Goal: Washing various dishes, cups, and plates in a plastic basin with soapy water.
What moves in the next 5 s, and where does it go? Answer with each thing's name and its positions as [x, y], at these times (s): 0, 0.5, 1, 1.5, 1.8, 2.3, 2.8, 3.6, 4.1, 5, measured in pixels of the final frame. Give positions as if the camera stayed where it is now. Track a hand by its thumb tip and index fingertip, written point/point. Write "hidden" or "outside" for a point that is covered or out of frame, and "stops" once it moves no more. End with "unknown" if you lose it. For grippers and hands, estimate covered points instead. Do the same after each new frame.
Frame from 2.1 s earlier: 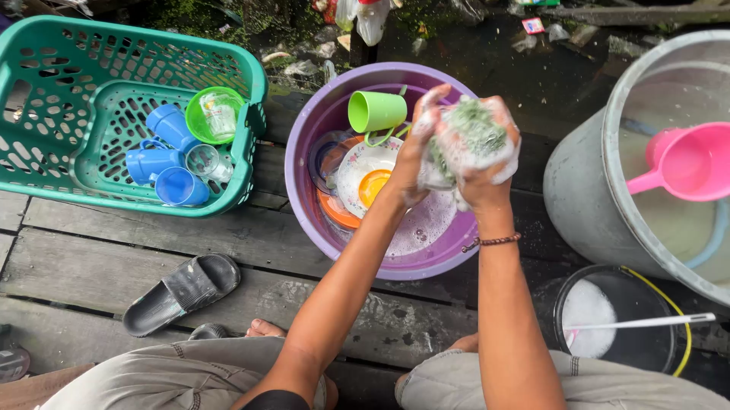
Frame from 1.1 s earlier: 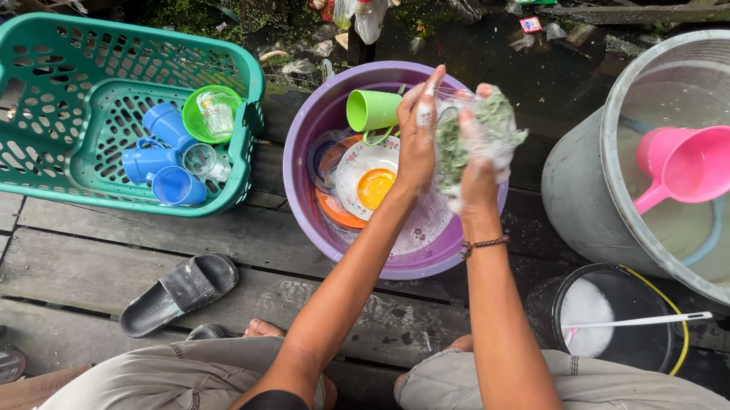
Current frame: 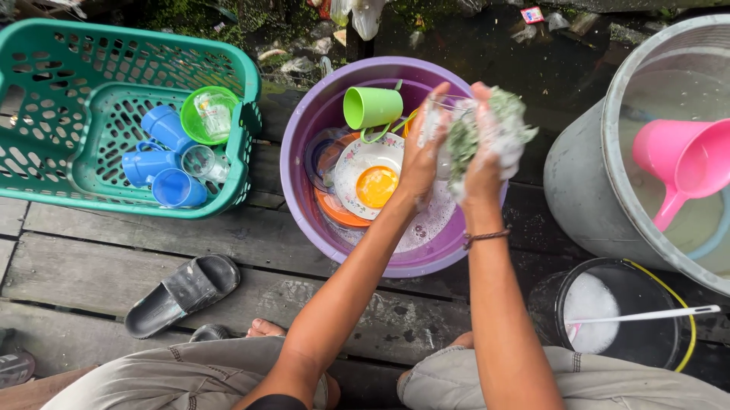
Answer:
green soapy scouring pad: [485, 134] [468, 136] [481, 139] [473, 145] [452, 152] [486, 149] [504, 144] [494, 137] [466, 136] [467, 148]
clear drinking glass: [445, 123] [441, 108] [447, 119] [428, 125] [409, 117] [445, 114] [463, 137] [466, 104] [440, 86] [430, 108]
left hand: [448, 119]/[446, 85] [433, 110]/[427, 77] [465, 120]/[429, 81] [437, 124]/[414, 96] [395, 104]/[378, 106] [462, 123]/[420, 82] [473, 159]/[443, 128] [464, 131]/[458, 113] [438, 100]/[432, 81] [434, 108]/[431, 93]
right hand: [484, 110]/[481, 91] [448, 123]/[474, 87] [485, 122]/[476, 100] [474, 135]/[486, 113] [454, 148]/[470, 130] [501, 109]/[501, 107] [520, 118]/[519, 116] [505, 102]/[510, 86] [460, 113]/[478, 96] [456, 125]/[466, 116]

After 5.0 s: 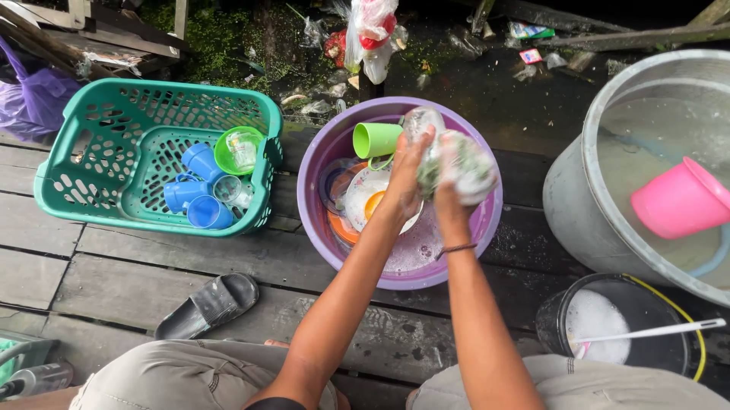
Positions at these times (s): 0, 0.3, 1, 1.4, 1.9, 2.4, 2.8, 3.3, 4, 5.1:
green soapy scouring pad: [459, 167] [479, 162] [442, 161] [445, 161] [448, 172] [443, 174] [441, 182] [440, 191] [443, 193] [439, 197]
clear drinking glass: [423, 134] [449, 150] [415, 137] [416, 145] [424, 156] [394, 149] [335, 140] [220, 126] [240, 164] [245, 168]
left hand: [426, 134]/[424, 123] [458, 148]/[452, 132] [411, 142]/[412, 128] [419, 147]/[415, 133] [430, 159]/[431, 146] [384, 134]/[386, 134] [310, 117]/[329, 120] [199, 108]/[215, 111] [236, 143]/[230, 150] [259, 175]/[238, 154]
right hand: [447, 148]/[456, 140] [492, 133]/[490, 135] [422, 150]/[441, 140] [436, 145]/[446, 136] [444, 150]/[449, 142] [439, 151]/[443, 142] [437, 157]/[426, 157] [437, 164]/[426, 167] [441, 162]/[433, 165] [437, 172]/[437, 173]

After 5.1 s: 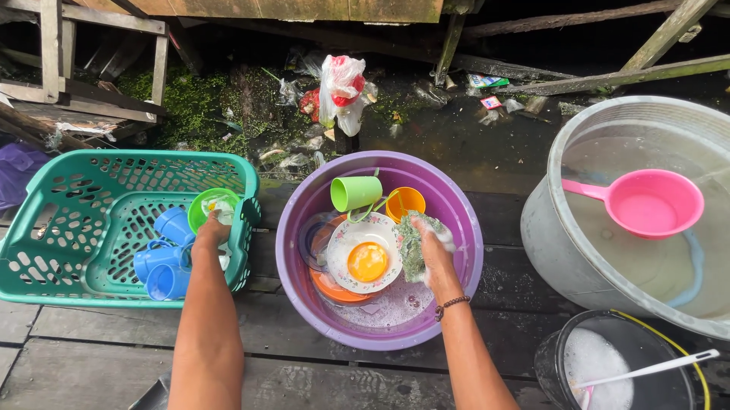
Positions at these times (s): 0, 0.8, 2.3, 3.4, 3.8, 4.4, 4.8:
green soapy scouring pad: [417, 244] [417, 245] [433, 247] stops
clear drinking glass: [224, 223] [217, 254] stops
green drinking straw: [384, 202] [384, 202] [384, 179] hidden hidden hidden hidden
left hand: [238, 228]/[217, 208] [233, 232]/[217, 218] [363, 158]/[363, 157] [408, 221]/[396, 176] [422, 211]/[393, 174] [424, 205]/[386, 173] [413, 210]/[372, 184]
right hand: [413, 220]/[413, 219] [412, 219]/[415, 221] [442, 221]/[435, 221] [443, 221]/[435, 223] [446, 220]/[437, 223] [455, 216]/[445, 219] [448, 216]/[438, 218]

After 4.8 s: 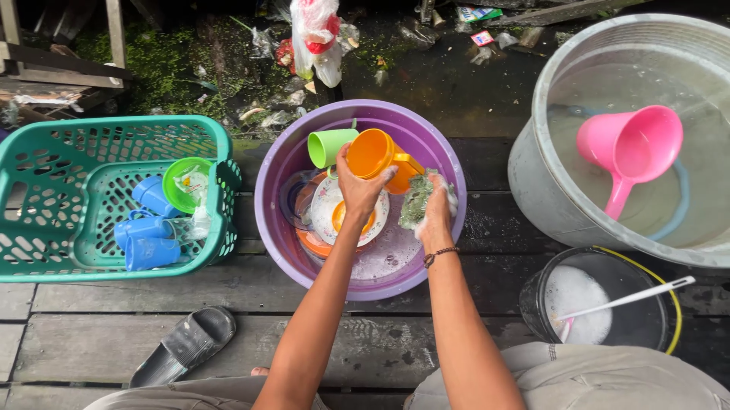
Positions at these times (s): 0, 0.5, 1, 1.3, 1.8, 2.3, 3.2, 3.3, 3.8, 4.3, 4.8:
green soapy scouring pad: [421, 202] [424, 202] [425, 199] [418, 203] [411, 209] [413, 222] [411, 228] [414, 228] [430, 220] [433, 217] [422, 216]
orange plastic mug: [376, 158] [387, 159] [399, 157] [391, 150] [386, 151] [380, 172] [364, 191] [365, 193] [379, 186] [389, 183] [378, 189]
left hand: [395, 168]/[351, 143] [403, 167]/[357, 143] [412, 166]/[365, 139] [401, 160]/[358, 127] [394, 164]/[355, 123] [393, 183]/[359, 143] [384, 200]/[345, 164] [386, 201]/[346, 166] [400, 197]/[359, 154] [407, 194]/[367, 154] [396, 197]/[351, 164]
right hand: [433, 171]/[423, 174] [437, 175]/[432, 175] [438, 171]/[428, 172] [422, 175]/[418, 174] [418, 182]/[415, 182] [428, 187]/[408, 187] [413, 192]/[399, 192] [414, 193]/[405, 190] [428, 185]/[428, 185] [437, 180]/[431, 179] [426, 180]/[422, 178]

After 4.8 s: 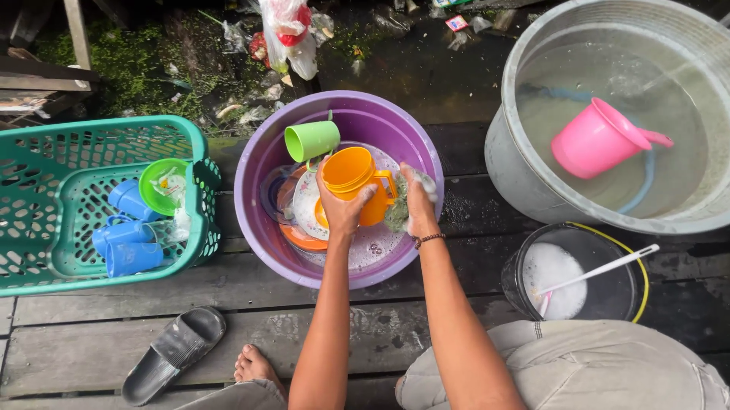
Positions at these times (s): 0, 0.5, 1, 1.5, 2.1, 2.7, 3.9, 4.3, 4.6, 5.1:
green soapy scouring pad: [403, 205] [402, 205] [403, 206] [401, 205] [403, 205] [400, 205] [406, 202] [401, 199] [415, 186] [412, 175]
orange plastic mug: [354, 180] [357, 182] [357, 183] [359, 180] [362, 179] [361, 177] [359, 179] [353, 185] [356, 191] [363, 194]
left hand: [374, 187]/[329, 157] [377, 191]/[333, 158] [377, 190]/[333, 157] [378, 185]/[334, 154] [379, 180]/[338, 152] [379, 179]/[335, 150] [378, 185]/[333, 151] [374, 192]/[329, 160] [375, 197]/[331, 164] [383, 202]/[341, 167]
right hand: [405, 169]/[401, 168] [403, 170]/[401, 167] [402, 171]/[401, 168] [403, 170]/[400, 167] [405, 170]/[400, 169] [405, 168]/[398, 168] [410, 171]/[406, 170] [406, 164]/[398, 166] [421, 154]/[418, 161] [417, 140]/[408, 156]

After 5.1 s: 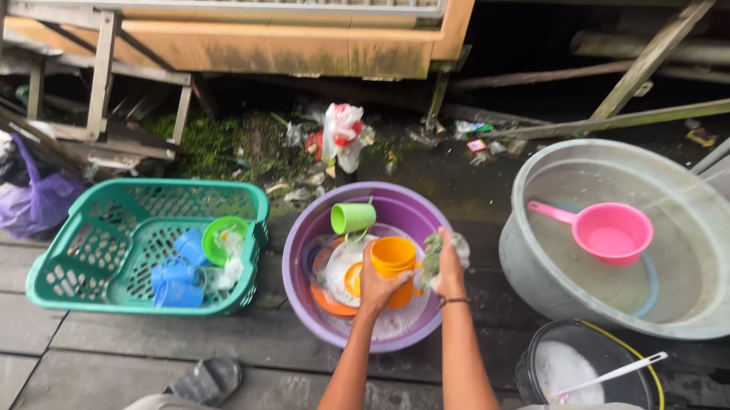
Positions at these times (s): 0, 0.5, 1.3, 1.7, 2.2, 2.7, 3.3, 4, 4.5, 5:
green soapy scouring pad: [437, 256] [431, 234] hidden hidden hidden [441, 237] [443, 237] [408, 224] [441, 219] [481, 213]
orange plastic mug: [395, 265] [399, 260] [418, 255] [422, 256] [421, 252] [397, 277] [396, 269] [408, 225] [418, 238] [392, 226]
small round orange lid: [356, 279] [356, 279] [356, 279] [356, 279] [356, 279] [356, 279] [336, 274] stops
left hand: [411, 274]/[379, 240] [414, 278]/[385, 237] [427, 278]/[400, 236] [430, 279]/[408, 237] [431, 279]/[404, 229] [419, 278]/[394, 261] [406, 279]/[394, 254] [418, 243]/[396, 203] [426, 258]/[417, 222] [400, 245]/[375, 206]
right hand: [444, 228]/[435, 240] [435, 226]/[440, 210] [391, 263]/[388, 256] [400, 269]/[398, 263] [409, 262]/[406, 258] [429, 240]/[445, 236] [430, 240]/[444, 235] [404, 237]/[400, 228] [401, 238]/[399, 237] [481, 219]/[465, 224]

